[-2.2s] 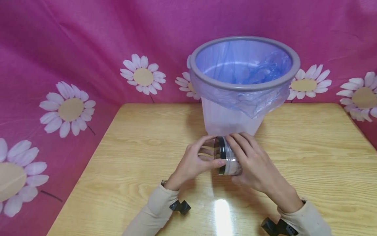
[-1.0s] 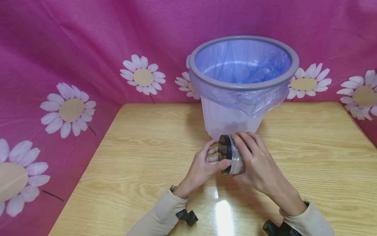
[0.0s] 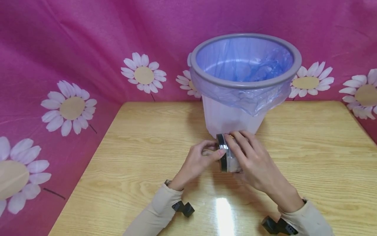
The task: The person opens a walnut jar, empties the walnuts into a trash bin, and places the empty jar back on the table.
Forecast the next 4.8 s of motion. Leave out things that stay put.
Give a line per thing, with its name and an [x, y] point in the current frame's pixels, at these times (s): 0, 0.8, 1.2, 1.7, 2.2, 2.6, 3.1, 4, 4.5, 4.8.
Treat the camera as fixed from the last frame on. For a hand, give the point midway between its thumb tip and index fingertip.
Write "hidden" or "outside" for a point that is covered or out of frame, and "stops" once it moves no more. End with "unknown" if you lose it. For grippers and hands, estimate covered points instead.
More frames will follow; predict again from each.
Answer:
left hand: [224, 146] [225, 148] [224, 145] [225, 153] [223, 148] [224, 150] [223, 149] [225, 152] stops

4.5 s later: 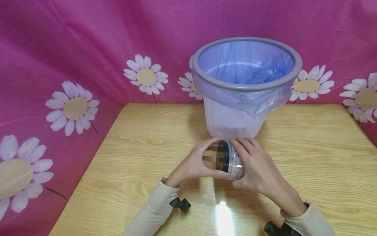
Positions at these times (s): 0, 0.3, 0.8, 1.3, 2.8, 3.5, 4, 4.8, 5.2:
left hand: [226, 154] [226, 154] [227, 152] [226, 155] [222, 147] [221, 151] [223, 154] [221, 147] [222, 148]

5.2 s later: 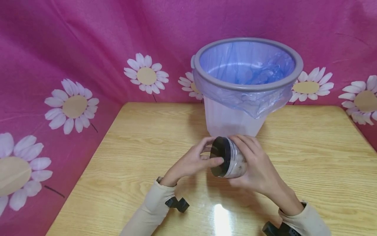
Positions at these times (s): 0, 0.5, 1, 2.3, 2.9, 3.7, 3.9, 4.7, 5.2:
black round jar lid: [220, 157] [222, 155] [220, 155] [221, 156] [221, 154] [223, 157] [222, 154] [218, 152] [216, 150]
left hand: [222, 148] [222, 152] [222, 149] [225, 153] [223, 145] [226, 154] [224, 150] [220, 143] [217, 142]

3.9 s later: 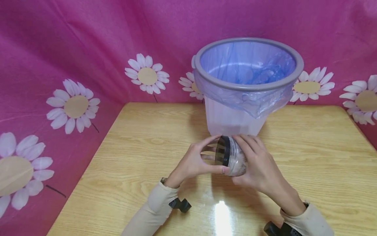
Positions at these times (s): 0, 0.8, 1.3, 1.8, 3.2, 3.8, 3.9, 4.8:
clear plastic walnut jar: [239, 157] [237, 155] [236, 153] [237, 153] [247, 166] [247, 167] [247, 166] [259, 165]
black round jar lid: [223, 154] [219, 151] [216, 149] [216, 150] [211, 182] stops
left hand: [225, 150] [221, 143] [218, 142] [217, 142] [209, 167] [210, 172] [209, 170] [199, 76]
right hand: [234, 154] [234, 153] [234, 152] [236, 151] [245, 165] [246, 166] [246, 166] [257, 165]

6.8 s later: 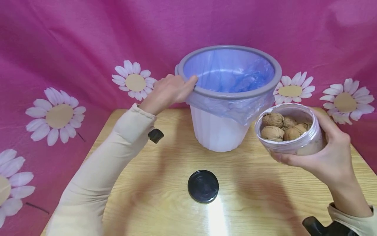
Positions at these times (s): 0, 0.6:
clear plastic walnut jar: [290, 131] [289, 102]
right hand: [286, 134] [285, 109]

